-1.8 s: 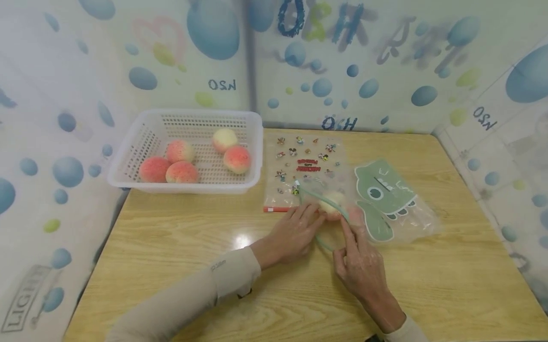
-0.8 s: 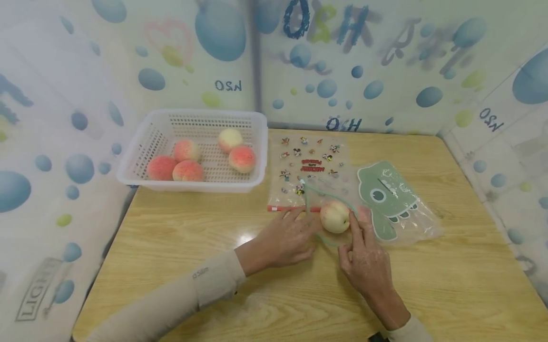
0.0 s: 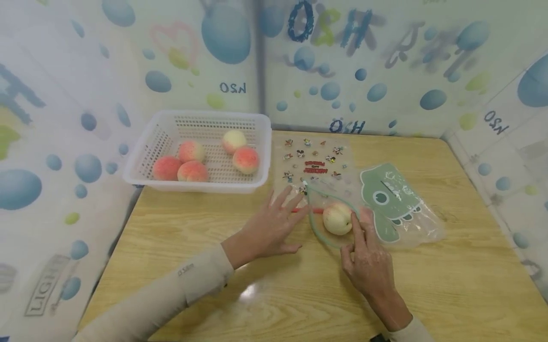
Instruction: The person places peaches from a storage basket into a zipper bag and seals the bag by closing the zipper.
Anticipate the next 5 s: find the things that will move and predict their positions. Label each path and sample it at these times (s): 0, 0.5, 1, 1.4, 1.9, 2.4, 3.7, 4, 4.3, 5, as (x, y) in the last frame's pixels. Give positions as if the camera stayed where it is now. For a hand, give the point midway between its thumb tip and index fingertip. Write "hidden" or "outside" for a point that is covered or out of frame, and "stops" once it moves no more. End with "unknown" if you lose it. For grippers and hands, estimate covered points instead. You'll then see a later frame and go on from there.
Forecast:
left hand: (301, 226) (291, 211) (285, 200) (275, 189) (266, 175) (257, 161) (248, 156) (249, 158) stops

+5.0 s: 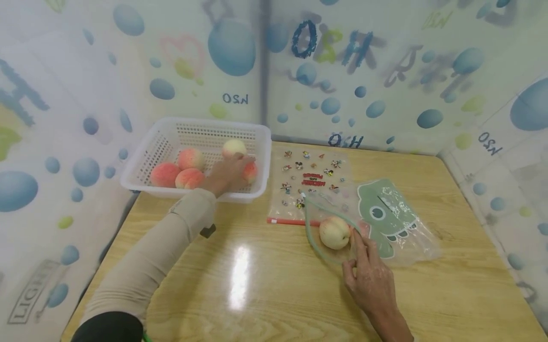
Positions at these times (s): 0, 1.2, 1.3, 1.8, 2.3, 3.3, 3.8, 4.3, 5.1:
red and yellow peach: (247, 171) (245, 168) (246, 167) (251, 164) (264, 169) (288, 194) (298, 208) (306, 226) (316, 239)
left hand: (246, 170) (246, 167) (247, 165) (252, 161) (265, 171) (286, 196) (295, 211) (302, 229) (314, 245)

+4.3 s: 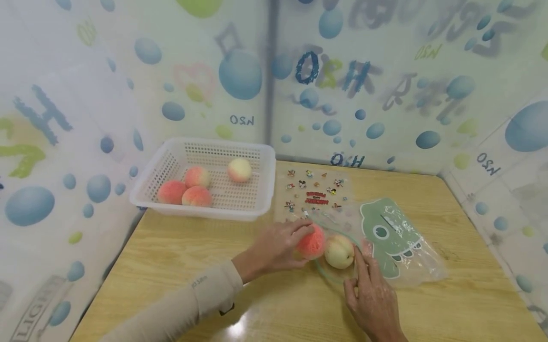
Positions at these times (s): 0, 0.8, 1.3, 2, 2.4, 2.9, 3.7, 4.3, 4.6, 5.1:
pale yellow peach with pink blush: (339, 252) (342, 254) (352, 250) (353, 243) (354, 240) (358, 224) stops
red and yellow peach: (311, 241) (320, 255) (334, 256) (341, 269) (339, 263) (351, 250) stops
left hand: (306, 245) (318, 261) (325, 263) (330, 278) (330, 278) (330, 268) (316, 247) (302, 229) (294, 217) (276, 200)
right hand: (350, 263) (346, 265) (344, 269) (344, 271) (342, 271) (343, 270) (348, 270) stops

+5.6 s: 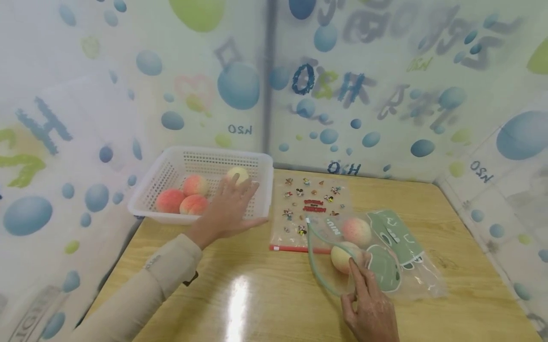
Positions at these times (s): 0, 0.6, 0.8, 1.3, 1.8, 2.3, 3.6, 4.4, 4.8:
red and yellow peach: (193, 206) (193, 206) (193, 206) hidden hidden hidden (227, 194) (242, 194) (252, 197)
left hand: (258, 200) (238, 192) (226, 188) (205, 192) (202, 205) (200, 201) (226, 198) (241, 194) (251, 197)

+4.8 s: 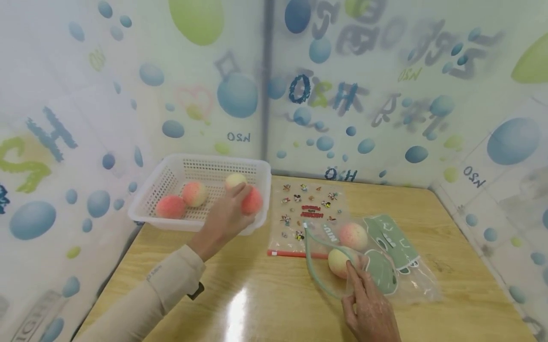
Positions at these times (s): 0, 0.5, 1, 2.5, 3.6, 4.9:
red and yellow peach: (249, 200) (260, 204) (279, 214) (313, 261) (320, 241) (322, 243)
left hand: (249, 201) (260, 205) (277, 219) (312, 266) (310, 268) (304, 281)
right hand: (346, 280) (346, 279) (346, 278) (339, 282) (335, 283) (343, 281)

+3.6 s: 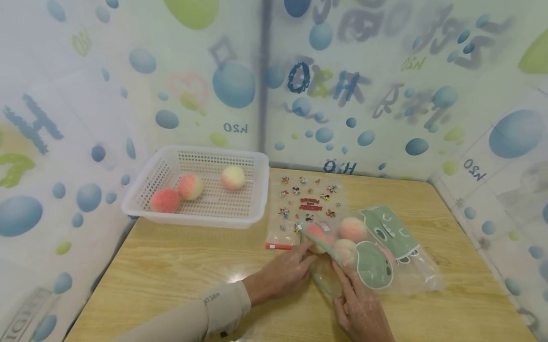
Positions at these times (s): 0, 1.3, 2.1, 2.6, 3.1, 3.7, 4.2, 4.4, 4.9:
pale yellow peach: (233, 178) (233, 178) (233, 178) (233, 178) (233, 178) (233, 178) (233, 178) (233, 178) (235, 189)
left hand: (309, 263) (302, 277) (286, 227) (275, 210) (256, 186) (245, 180) (241, 185) (239, 184) (229, 184)

